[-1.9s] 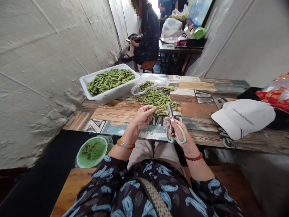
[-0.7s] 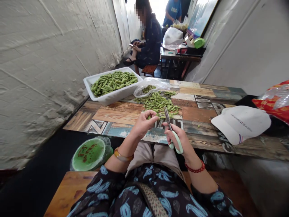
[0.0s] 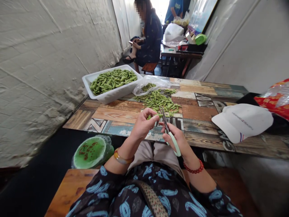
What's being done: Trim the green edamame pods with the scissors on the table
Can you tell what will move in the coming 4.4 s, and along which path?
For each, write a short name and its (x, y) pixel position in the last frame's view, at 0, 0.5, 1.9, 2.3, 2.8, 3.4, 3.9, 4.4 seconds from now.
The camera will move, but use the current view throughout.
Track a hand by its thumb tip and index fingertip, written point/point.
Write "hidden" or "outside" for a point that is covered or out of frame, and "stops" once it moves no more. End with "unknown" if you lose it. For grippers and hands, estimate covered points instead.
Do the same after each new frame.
scissors with pale green handles: (169, 132) (170, 128) (177, 128) (172, 133) (169, 131) stops
left hand: (161, 116)/(155, 116) (153, 112)/(150, 111) (165, 115)/(161, 114) (164, 119)/(159, 119) (162, 118)/(156, 119) (158, 114)/(152, 116) stops
right hand: (162, 135)/(159, 125) (166, 129)/(162, 123) (172, 131)/(169, 122) (163, 136)/(164, 123) (162, 133)/(161, 126) (162, 134)/(161, 124) (161, 134)/(159, 125) (163, 132)/(159, 126)

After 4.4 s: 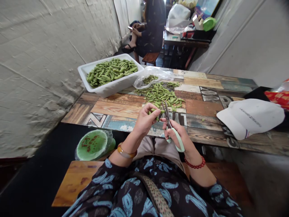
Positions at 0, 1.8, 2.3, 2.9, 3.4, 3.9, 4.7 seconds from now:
scissors with pale green handles: (171, 127) (180, 117) (182, 116) (182, 116) (179, 107) (176, 98) (174, 97)
handful of green edamame pods: (155, 113) (116, 64) hidden hidden hidden hidden hidden
handful of green edamame pods: hidden hidden hidden hidden (163, 96) (166, 89) (163, 89)
left hand: (162, 110)/(156, 112) (123, 64)/(121, 61) (162, 101)/(163, 103) (162, 102)/(163, 102) (168, 96)/(166, 95) (170, 92)/(167, 92) (165, 88)/(162, 89)
right hand: (165, 129)/(161, 122) (180, 113)/(172, 112) (183, 112)/(175, 111) (182, 113)/(174, 111) (172, 108)/(172, 98) (169, 102)/(169, 93) (170, 104)/(171, 90)

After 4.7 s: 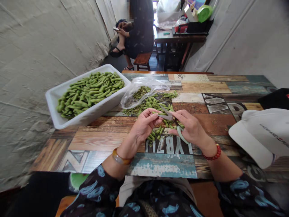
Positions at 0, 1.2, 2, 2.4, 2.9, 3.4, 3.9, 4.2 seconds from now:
scissors with pale green handles: (174, 122) (184, 117) (176, 115) (178, 116) (171, 123) (170, 122) (171, 121) (173, 121)
left hand: (160, 115)/(157, 114) (153, 111)/(151, 109) (156, 117)/(157, 118) (162, 117)/(161, 113) (164, 118)/(163, 117) (164, 117)/(161, 117) (162, 117)/(161, 115) (161, 117)/(157, 115)
right hand: (170, 131)/(169, 113) (175, 122)/(177, 108) (172, 119)/(172, 109) (173, 121)/(174, 110) (167, 129)/(166, 117) (167, 130)/(166, 117) (167, 129)/(166, 116) (168, 128)/(168, 116)

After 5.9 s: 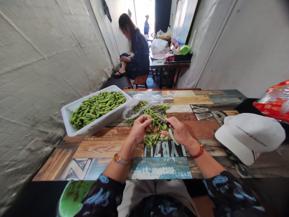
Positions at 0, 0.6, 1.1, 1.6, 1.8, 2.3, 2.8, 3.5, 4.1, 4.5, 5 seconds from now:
handful of green edamame pods: (148, 122) (152, 125) (151, 123) (140, 120) (143, 122) (147, 124) (148, 123) (152, 124) (153, 122) (152, 125) (151, 125)
left hand: (153, 120)/(150, 119) (158, 123)/(155, 123) (156, 122)/(154, 122) (142, 116)/(141, 116) (149, 123)/(148, 123) (152, 127)/(151, 126) (153, 121)/(151, 120) (157, 122)/(155, 123) (158, 123)/(157, 120) (159, 124)/(158, 124) (159, 126)/(159, 125)

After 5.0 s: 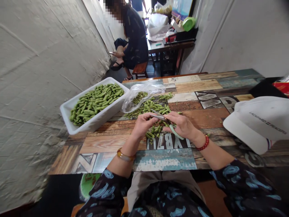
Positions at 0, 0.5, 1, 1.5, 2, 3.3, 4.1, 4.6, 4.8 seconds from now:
scissors with pale green handles: (167, 122) (174, 115) (169, 118) (175, 114) (173, 115) (169, 119) (168, 120) (174, 117) (173, 117)
handful of green edamame pods: (151, 119) (143, 119) (156, 123) (152, 118) (159, 122) (149, 117) (151, 117) (147, 119) (151, 120)
left hand: (159, 120)/(159, 118) (150, 112)/(150, 113) (161, 123)/(160, 123) (159, 115)/(157, 116) (166, 123)/(164, 125) (157, 115)/(153, 117) (155, 115)/(153, 115) (150, 113)/(149, 115) (160, 121)/(157, 123)
right hand: (164, 130)/(162, 119) (168, 121)/(168, 112) (165, 122)/(165, 114) (168, 118)/(168, 108) (167, 120)/(166, 113) (165, 126)/(166, 117) (163, 130)/(164, 118) (167, 122)/(168, 112) (167, 122)/(168, 112)

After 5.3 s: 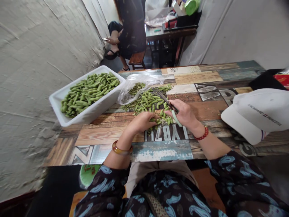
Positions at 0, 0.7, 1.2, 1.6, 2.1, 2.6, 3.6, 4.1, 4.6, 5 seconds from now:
scissors with pale green handles: (171, 108) (168, 111) (166, 114) (168, 111) (167, 111) stops
handful of green edamame pods: (152, 120) (145, 109) (148, 110) (147, 109) (145, 110) stops
left hand: (155, 123)/(156, 122) (155, 109)/(154, 108) (157, 110)/(157, 110) (156, 109)/(153, 108) (150, 105)/(147, 105) (152, 105)/(148, 107) stops
right hand: (165, 113)/(166, 103) (162, 119)/(162, 107) (162, 122)/(160, 110) (163, 117)/(163, 107) (162, 118)/(162, 107) (161, 119)/(161, 106) (161, 121)/(160, 108) (161, 121)/(160, 108) stops

